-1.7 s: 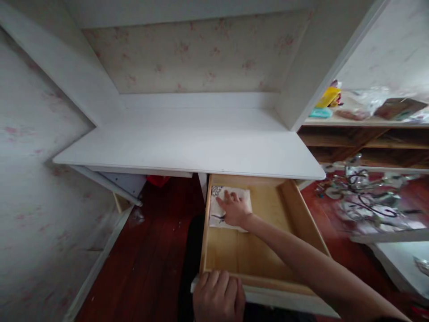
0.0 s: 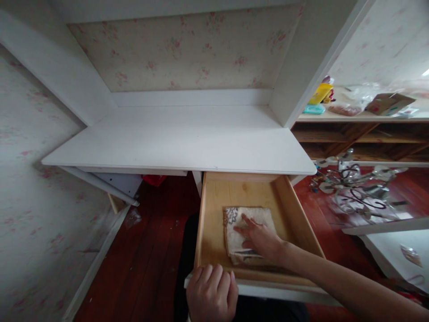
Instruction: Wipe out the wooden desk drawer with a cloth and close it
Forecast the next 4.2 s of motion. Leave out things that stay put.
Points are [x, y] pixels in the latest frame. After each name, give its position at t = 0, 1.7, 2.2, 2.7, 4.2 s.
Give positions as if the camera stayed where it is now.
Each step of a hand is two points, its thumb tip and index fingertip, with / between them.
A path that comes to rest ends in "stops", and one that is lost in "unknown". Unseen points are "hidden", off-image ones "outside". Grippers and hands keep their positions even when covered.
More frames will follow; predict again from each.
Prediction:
cream patterned cloth: [249, 235] [266, 229] [251, 237] [227, 228] hidden
right hand: [246, 246]/[234, 230] [264, 235]/[252, 229] [241, 241]/[232, 222] [217, 229]/[213, 216] unknown

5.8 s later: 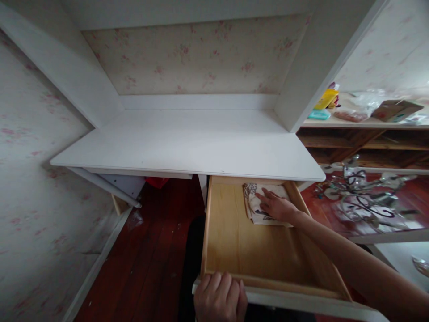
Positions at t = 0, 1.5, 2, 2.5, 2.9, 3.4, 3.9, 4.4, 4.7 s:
cream patterned cloth: [266, 204] [232, 217] [258, 202] [263, 222] [267, 239] [247, 215] [227, 198] [275, 202] [281, 216]
right hand: [263, 206]/[255, 199] [221, 218]/[219, 209] [252, 204]/[246, 194] unknown

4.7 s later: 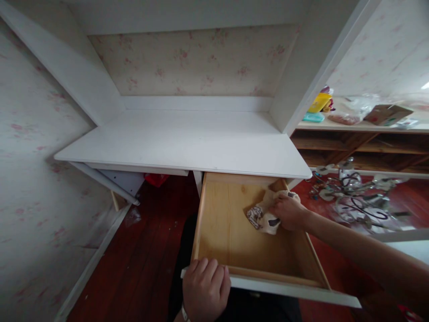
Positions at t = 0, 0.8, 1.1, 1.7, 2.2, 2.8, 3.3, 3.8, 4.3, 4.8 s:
cream patterned cloth: [270, 211] [235, 250] [210, 229] [213, 197] [220, 192] [263, 194] [274, 224] [258, 246] [212, 221] [218, 202]
right hand: [282, 218]/[278, 216] [226, 242]/[229, 247] [205, 211]/[202, 221] [215, 203]/[211, 196] [219, 196]/[214, 196] [261, 195]/[258, 197] [281, 234]/[272, 224] [253, 244]/[257, 247] [208, 206]/[205, 209] [216, 195]/[215, 191]

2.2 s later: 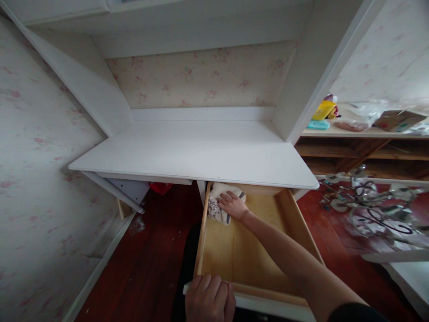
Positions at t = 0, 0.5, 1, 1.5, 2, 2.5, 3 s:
cream patterned cloth: [224, 202] [268, 204] [280, 237] [264, 262] [216, 233] [221, 213] [226, 205]
right hand: [222, 206]/[218, 206] [266, 206]/[263, 208] [289, 249]/[279, 238] [258, 259]/[263, 263] [212, 217]/[208, 220] [219, 205]/[218, 201] [224, 213]/[216, 212]

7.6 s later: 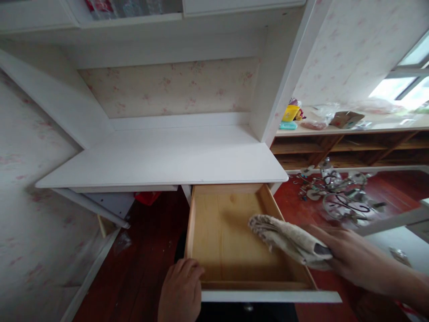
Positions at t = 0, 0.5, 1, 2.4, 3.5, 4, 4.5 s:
cream patterned cloth: [265, 256] [290, 241] [269, 199] [285, 271] [266, 207] [301, 216] [280, 204]
wooden drawer with white front: [239, 240] [239, 240] [239, 240] [236, 233] [232, 202] [231, 192] [231, 192]
left hand: [193, 276]/[204, 273] [193, 276]/[206, 269] [193, 273]/[205, 266] [192, 288]/[188, 259] [203, 210]/[195, 189] [205, 189]/[204, 177] [196, 172]/[195, 167]

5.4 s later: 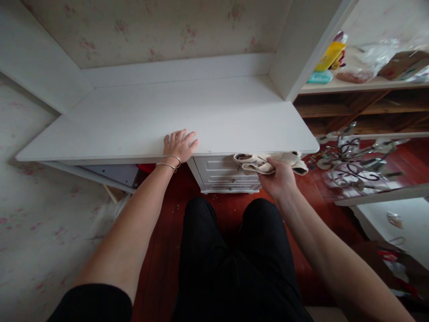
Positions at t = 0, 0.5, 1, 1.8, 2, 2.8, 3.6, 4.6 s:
cream patterned cloth: [269, 163] [203, 169] [230, 177] [255, 167] [254, 170] [253, 176] [228, 163] [262, 172]
right hand: [266, 158]/[269, 150] [204, 165]/[206, 157] [231, 171]/[231, 167] [255, 163]/[257, 154] unknown

